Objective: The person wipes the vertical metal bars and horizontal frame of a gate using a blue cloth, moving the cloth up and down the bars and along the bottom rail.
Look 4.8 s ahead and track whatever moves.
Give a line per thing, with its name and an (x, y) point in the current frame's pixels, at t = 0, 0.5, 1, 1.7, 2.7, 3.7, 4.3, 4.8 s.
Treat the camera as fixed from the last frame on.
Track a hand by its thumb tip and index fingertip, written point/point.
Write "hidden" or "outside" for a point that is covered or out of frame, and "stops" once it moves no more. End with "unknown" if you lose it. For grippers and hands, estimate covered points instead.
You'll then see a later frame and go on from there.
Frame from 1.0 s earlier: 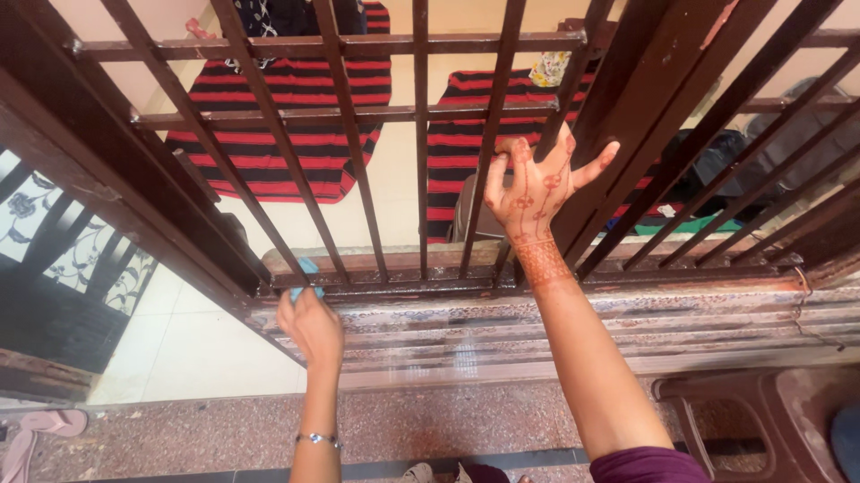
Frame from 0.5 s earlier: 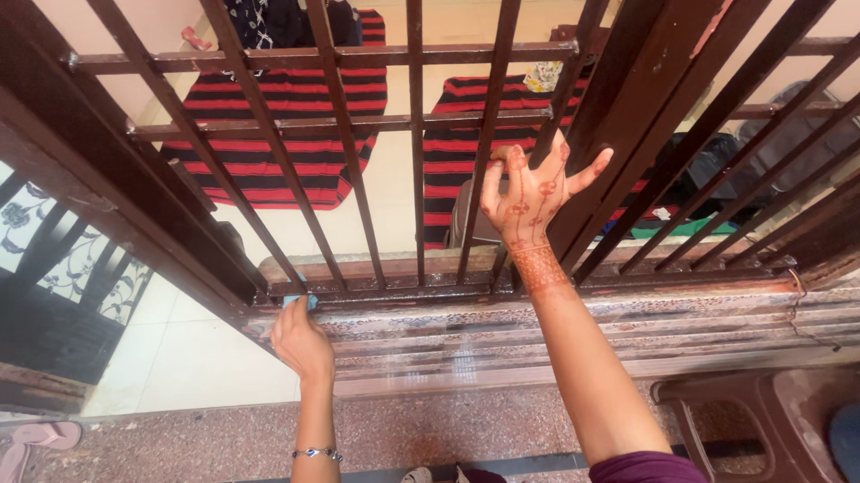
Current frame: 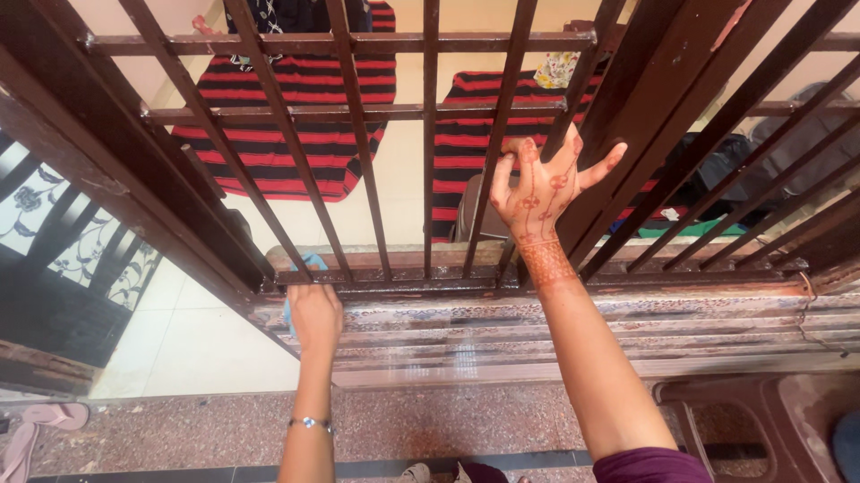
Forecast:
blue cloth: (302, 286) (301, 283) (301, 289) (378, 293) (381, 283) (412, 287) (450, 295) (372, 277)
left hand: (327, 284)/(317, 273) (330, 285)/(317, 278) (324, 286)/(317, 266) (401, 289)/(399, 288) (401, 292)/(399, 287) (439, 290)/(439, 288) (480, 302)/(489, 283) (385, 290)/(380, 294)

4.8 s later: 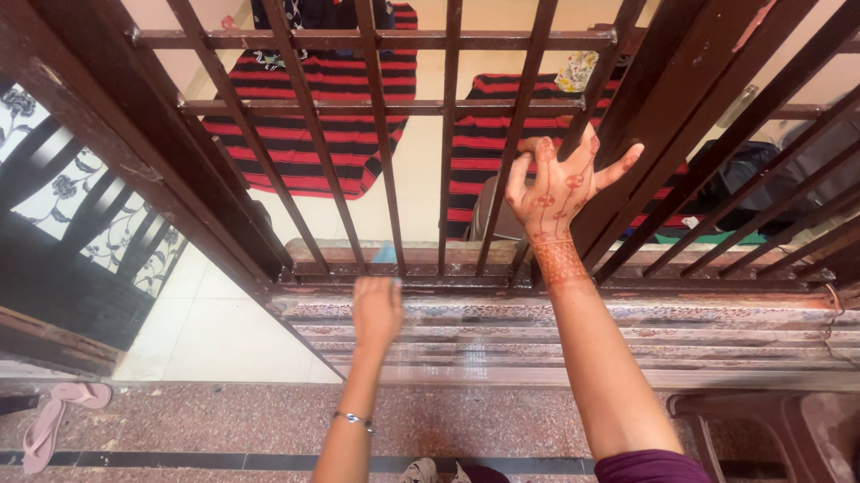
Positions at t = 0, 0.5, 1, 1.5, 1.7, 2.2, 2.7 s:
blue cloth: (384, 270) (324, 266) (407, 277) (454, 294) (457, 300) (514, 296) (503, 298)
left hand: (396, 283)/(391, 287) (342, 275)/(331, 264) (434, 280)/(426, 276) (479, 300)/(487, 280) (476, 304)/(487, 279) (514, 305)/(519, 284) (527, 299)/(530, 275)
right hand: (529, 154)/(525, 150) (527, 153)/(524, 148) (529, 155)/(525, 147) (527, 152)/(524, 149) (523, 152)/(520, 150) (519, 157)/(520, 153) (513, 161)/(513, 155)

